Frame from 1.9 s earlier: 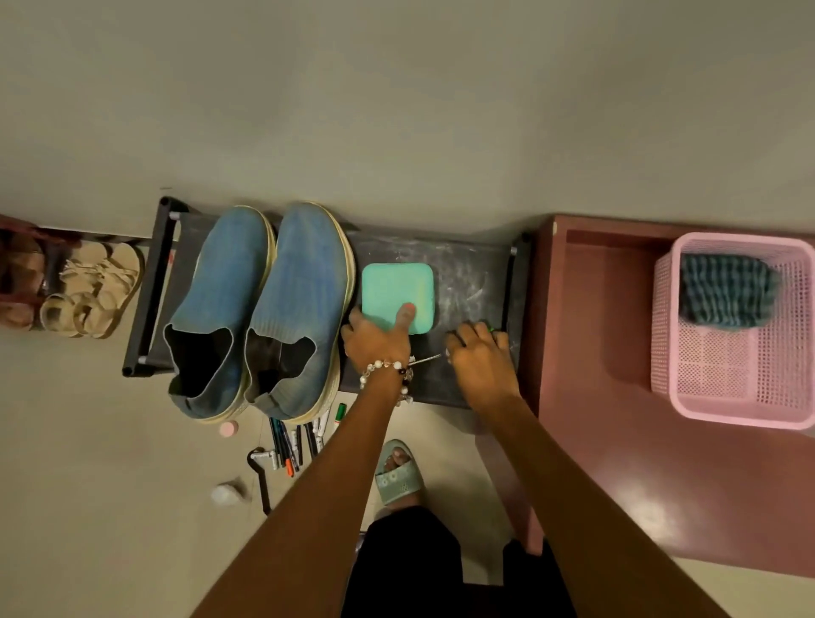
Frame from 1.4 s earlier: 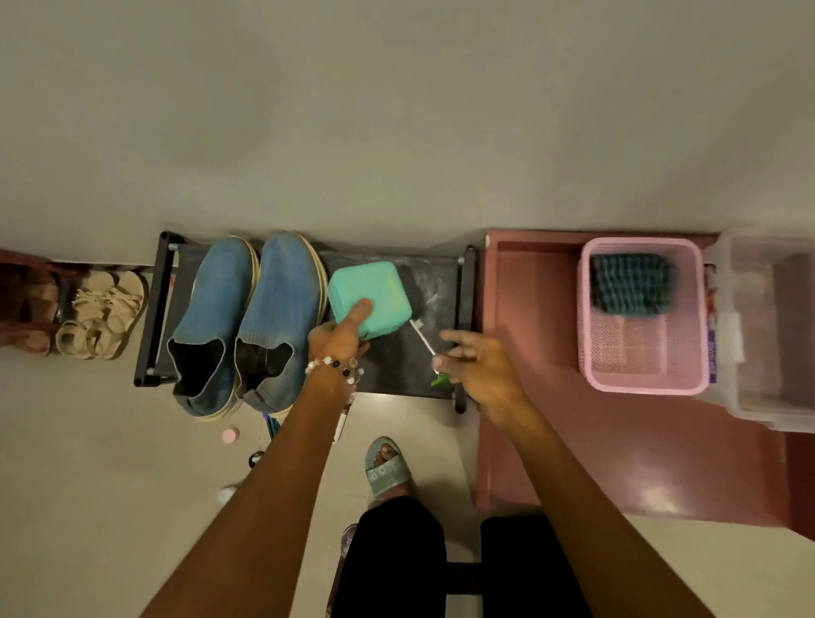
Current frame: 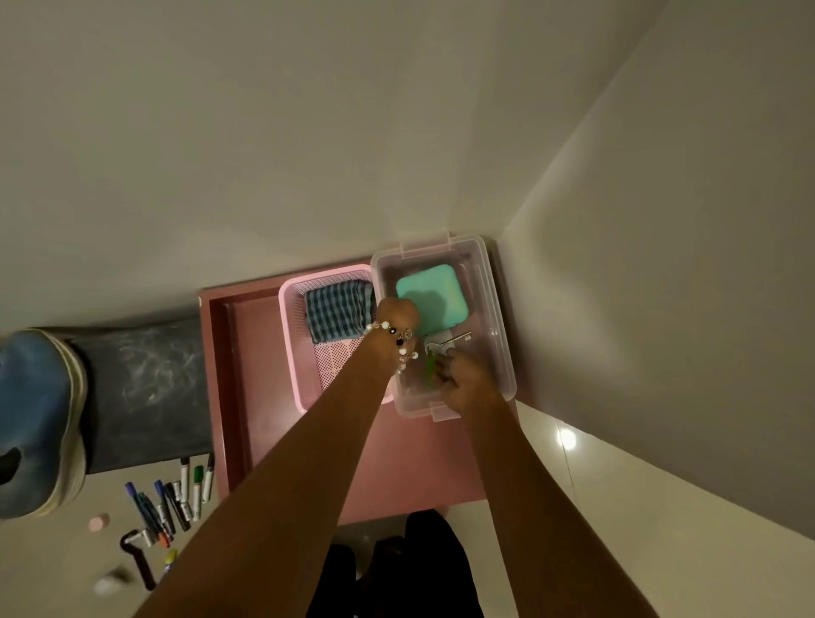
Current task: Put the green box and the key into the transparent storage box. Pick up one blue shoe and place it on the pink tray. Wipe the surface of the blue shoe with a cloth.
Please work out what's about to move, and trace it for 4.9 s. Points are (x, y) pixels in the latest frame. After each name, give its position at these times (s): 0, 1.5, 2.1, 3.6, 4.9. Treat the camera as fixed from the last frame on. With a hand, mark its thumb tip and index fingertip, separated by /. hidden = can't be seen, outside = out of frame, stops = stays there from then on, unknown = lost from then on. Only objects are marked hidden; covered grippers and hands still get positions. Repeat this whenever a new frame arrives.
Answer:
blue slip-on shoe: (36, 423) (26, 423) (204, 426) (320, 489) (320, 489)
blue checkered cloth: (339, 311) (339, 311) (339, 311) (332, 310) (306, 615)
left hand: (413, 304)/(411, 307) outside (104, 529)/(126, 521) (215, 410)/(227, 395) outside
right hand: (443, 356)/(429, 347) (24, 449)/(43, 431) (193, 509)/(182, 473) (314, 364)/(319, 337) outside

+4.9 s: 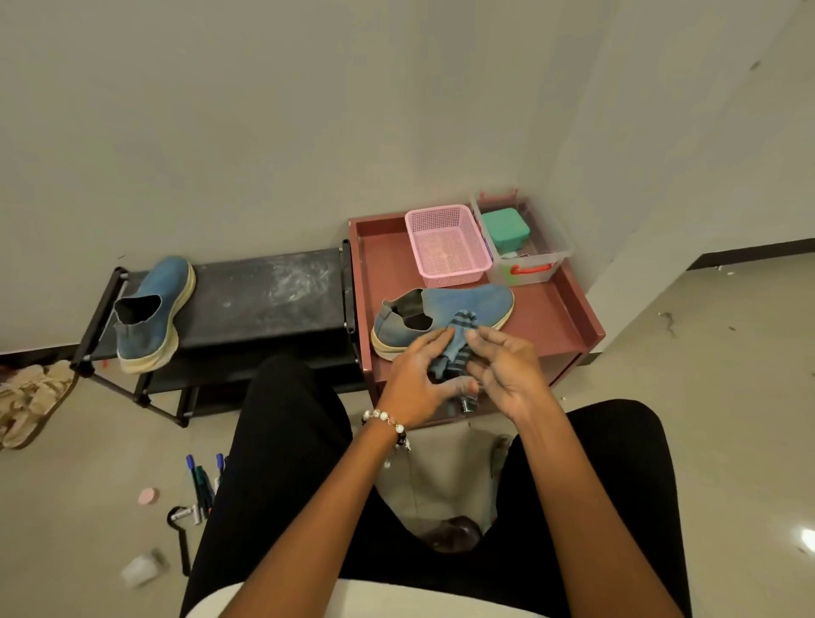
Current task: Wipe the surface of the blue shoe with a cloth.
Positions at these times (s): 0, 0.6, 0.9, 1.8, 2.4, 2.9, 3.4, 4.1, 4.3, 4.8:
blue checkered cloth: (455, 348) (433, 395) (478, 376) (471, 332) (430, 340) (426, 349) (439, 342) (438, 348) (426, 356) (419, 352)
left hand: (475, 384)/(454, 329) (416, 341)/(422, 333) (364, 334)/(363, 328) (384, 305)/(377, 303) (386, 328)/(393, 296) (390, 341)/(391, 294) (400, 352)/(390, 293) (396, 345)/(391, 294) (399, 343)/(392, 293) (384, 335)/(392, 294)
right hand: (464, 335)/(455, 330) (435, 391)/(437, 390) (478, 339)/(474, 343) (463, 356)/(462, 325) (417, 375)/(419, 343) (394, 353)/(408, 325) (413, 355)/(420, 332) (409, 354)/(411, 329) (430, 372)/(411, 346) (410, 352)/(404, 324)

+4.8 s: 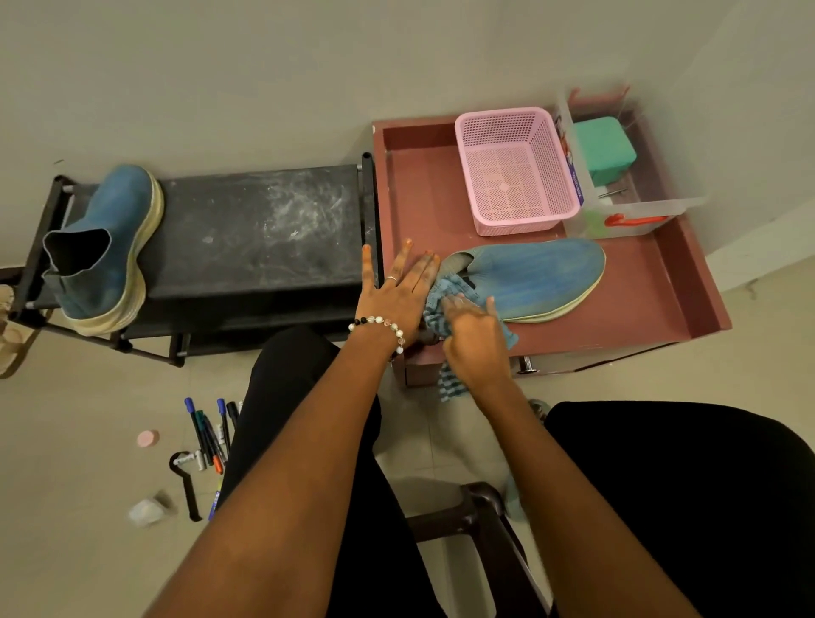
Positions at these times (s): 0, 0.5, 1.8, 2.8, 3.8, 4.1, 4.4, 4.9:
blue checkered cloth: (461, 321) (486, 322) (491, 321) (489, 328) (494, 322) (557, 323) (461, 333) (462, 335)
left hand: (419, 304)/(435, 248) (430, 310)/(435, 247) (428, 309)/(435, 244) (437, 322)/(437, 247) (439, 322)/(435, 245) (445, 336)/(436, 247) (425, 301)/(436, 243) (432, 311)/(437, 244)
right hand: (457, 335)/(449, 292) (447, 339)/(454, 308) (454, 341)/(464, 301) (473, 360)/(453, 310) (464, 339)/(458, 304) (541, 338)/(531, 310) (469, 359)/(447, 302) (477, 355)/(451, 309)

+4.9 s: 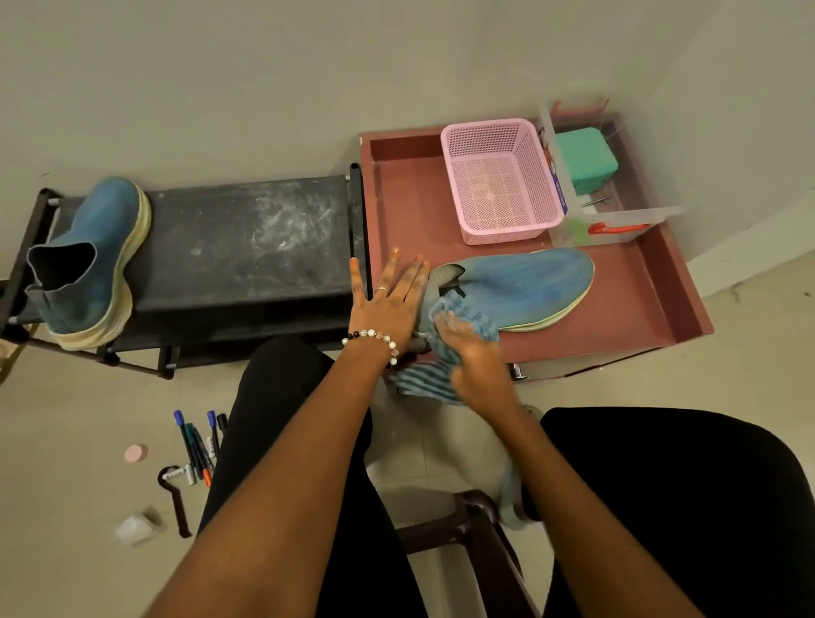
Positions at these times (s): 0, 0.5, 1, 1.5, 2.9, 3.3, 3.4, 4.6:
blue checkered cloth: (450, 344) (468, 350) (501, 335) (494, 326) (515, 373) (540, 385) (562, 356) (562, 322)
left hand: (420, 321)/(424, 255) (429, 338)/(424, 256) (433, 345)/(425, 258) (428, 330)/(425, 256) (485, 331)/(486, 325) (458, 335)/(450, 314) (448, 337)/(451, 316) (441, 336)/(440, 315)
right hand: (465, 364)/(439, 318) (495, 359)/(464, 315) (514, 356)/(487, 318) (453, 339)/(447, 308) (524, 362)/(524, 338) (544, 354)/(544, 347) (576, 324)/(588, 319) (528, 333)/(535, 304)

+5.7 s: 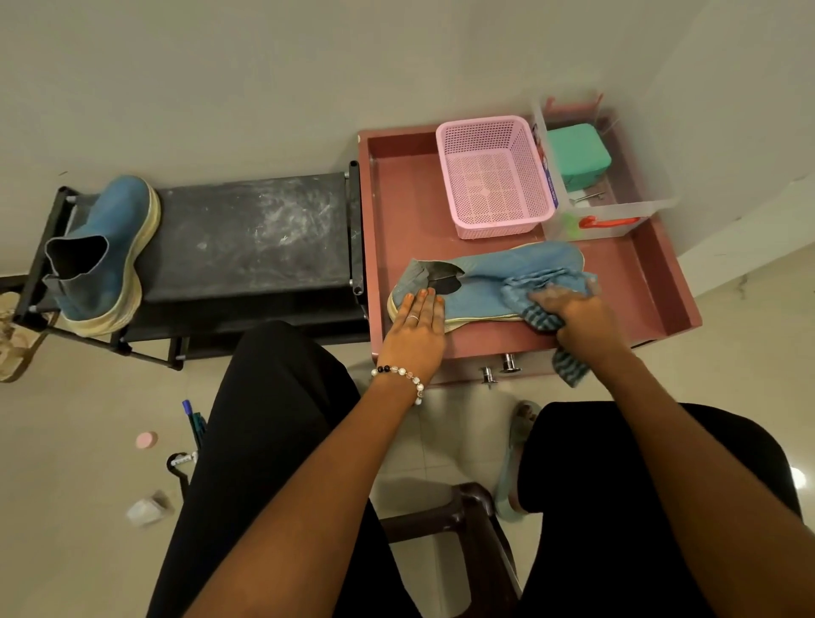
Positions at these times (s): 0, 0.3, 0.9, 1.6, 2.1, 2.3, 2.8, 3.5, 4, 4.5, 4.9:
blue checkered cloth: (548, 306) (503, 311) (532, 319) (553, 318) (566, 300) (560, 309) (537, 308) (549, 300) (487, 311) (563, 314) (525, 315)
left hand: (428, 332)/(428, 315) (431, 327)/(431, 301) (427, 329)/(426, 309) (428, 333)/(427, 322) (427, 321)/(440, 286) stops
right hand: (568, 329)/(533, 292) (466, 334)/(477, 299) (486, 319)/(498, 301) (510, 321)/(524, 295) (581, 325)/(548, 286) (517, 314)/(522, 298) (564, 325)/(520, 297) (564, 330)/(525, 292) (479, 336)/(456, 297) (520, 313)/(528, 301) (546, 336)/(505, 306)

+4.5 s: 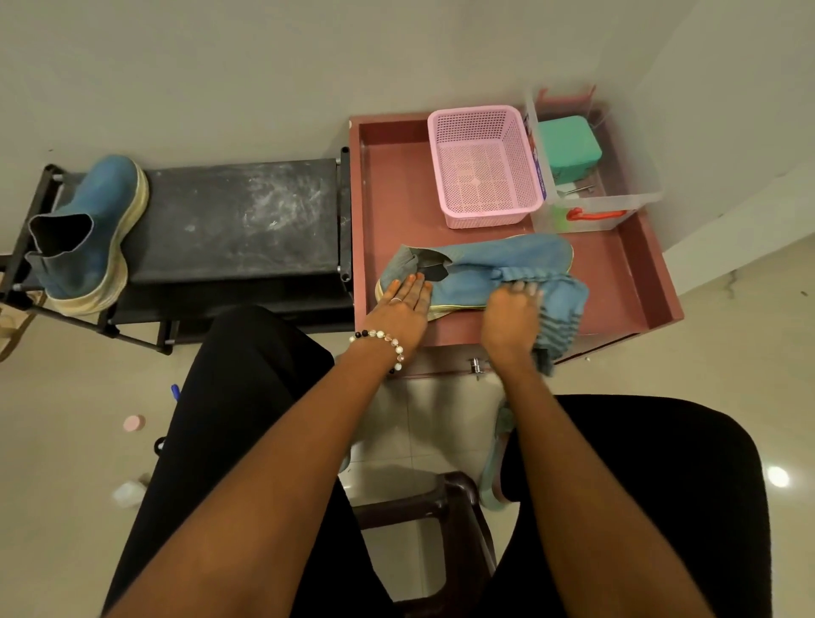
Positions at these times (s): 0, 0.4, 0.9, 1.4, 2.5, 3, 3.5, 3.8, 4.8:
blue slip-on shoe: (474, 273) (475, 271) (478, 269) (469, 274) (482, 281) (482, 282) (484, 283) stops
blue checkered cloth: (546, 305) (509, 305) (480, 307) (497, 284) (480, 306) (486, 308) (486, 307) (538, 322) (543, 332)
left hand: (411, 312)/(426, 273) (410, 316)/(427, 274) (413, 310)/(428, 272) (406, 326)/(419, 290) stops
right hand: (505, 303)/(513, 292) (530, 326)/(490, 296) (475, 325)/(453, 298) (479, 305)/(470, 273) (453, 320)/(437, 280) (470, 320)/(437, 284) (466, 312)/(434, 279) (547, 348)/(502, 303) (555, 349)/(515, 312)

